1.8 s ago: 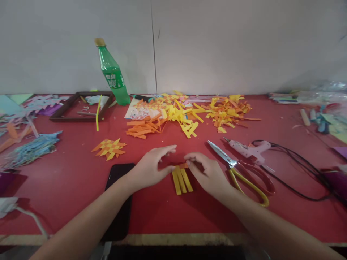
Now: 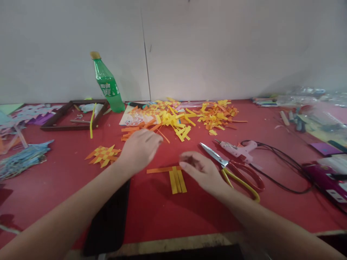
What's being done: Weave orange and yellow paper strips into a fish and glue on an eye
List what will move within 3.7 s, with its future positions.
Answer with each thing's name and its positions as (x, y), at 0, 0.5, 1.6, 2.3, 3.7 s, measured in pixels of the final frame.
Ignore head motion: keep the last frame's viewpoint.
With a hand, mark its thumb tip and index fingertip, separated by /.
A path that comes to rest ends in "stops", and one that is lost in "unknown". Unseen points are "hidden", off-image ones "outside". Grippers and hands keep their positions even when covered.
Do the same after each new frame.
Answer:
folded orange paper strip: (162, 134) (169, 165) (168, 165) (169, 166) (167, 159)
left hand: (158, 142)/(159, 143) (161, 163)/(164, 162) (161, 170)/(165, 170) (161, 174)/(165, 176) (164, 175)/(172, 165)
right hand: (181, 162)/(179, 159) (183, 163)/(183, 149) (178, 186)/(176, 178) (178, 183)/(174, 179) (175, 191)/(175, 184)

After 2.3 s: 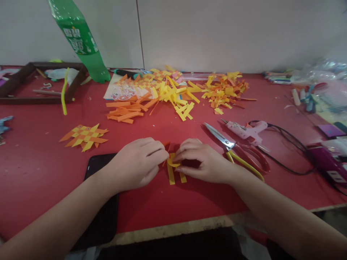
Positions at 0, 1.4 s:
folded orange paper strip: (167, 149) (165, 141)
left hand: (158, 159)/(163, 161) (162, 159)/(171, 148)
right hand: (177, 169)/(173, 164) (174, 178)/(174, 170)

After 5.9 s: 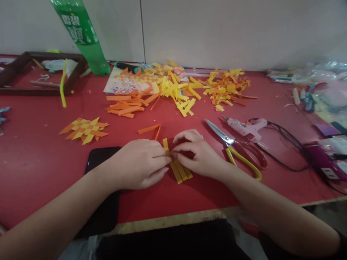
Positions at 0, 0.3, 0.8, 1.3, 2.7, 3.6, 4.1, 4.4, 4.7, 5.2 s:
right hand: (174, 153)/(172, 156) (179, 154)/(174, 155) (182, 164)/(180, 159) (182, 177)/(180, 160) (183, 156)/(183, 156) (181, 151)/(184, 153) (181, 150)/(185, 148) (181, 150)/(187, 150) (183, 151)/(183, 150) (183, 150)/(179, 149)

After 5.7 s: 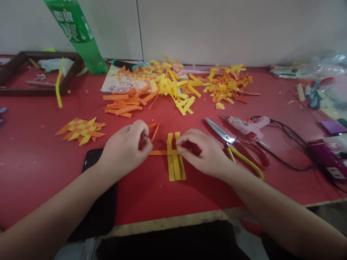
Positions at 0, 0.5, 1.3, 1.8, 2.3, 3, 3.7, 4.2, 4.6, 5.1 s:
yellow and orange paper strip weave: (175, 157) (175, 158) (175, 164) (175, 164) (175, 161) (171, 151) stops
folded orange paper strip: (153, 129) (155, 127) (175, 152) (173, 144) (172, 153) (178, 143) stops
left hand: (145, 141)/(144, 139) (153, 141)/(153, 141) (173, 156)/(171, 144) (160, 146)/(164, 147) (165, 160)/(163, 160) (167, 163)/(164, 161) unknown
right hand: (181, 147)/(178, 147) (182, 147)/(177, 145) (182, 150)/(173, 150) (182, 147)/(178, 143) (177, 159)/(175, 159) (175, 162)/(171, 160) stops

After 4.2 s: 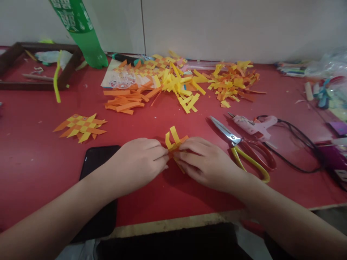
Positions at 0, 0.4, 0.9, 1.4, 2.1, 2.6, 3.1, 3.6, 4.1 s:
right hand: (179, 161)/(175, 159) (179, 161)/(174, 157) (180, 159)/(175, 158) (182, 157)/(177, 158) (194, 139)/(185, 136) (186, 141)/(179, 140) (179, 146)/(179, 140) stops

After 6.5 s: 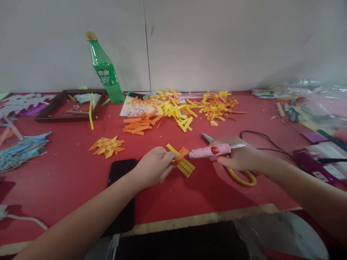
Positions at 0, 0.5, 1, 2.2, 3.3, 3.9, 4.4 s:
yellow and orange paper strip weave: (181, 160) (181, 161) (181, 161) (181, 160) (177, 154) stops
pink hot glue gun: (228, 142) (204, 151) hidden (222, 144) (221, 142) stops
left hand: (174, 165)/(174, 160) (173, 165)/(174, 161) (174, 165)/(175, 160) (175, 165)/(178, 164) (173, 164)/(175, 161) (173, 164)/(172, 168) (174, 164)/(178, 164)

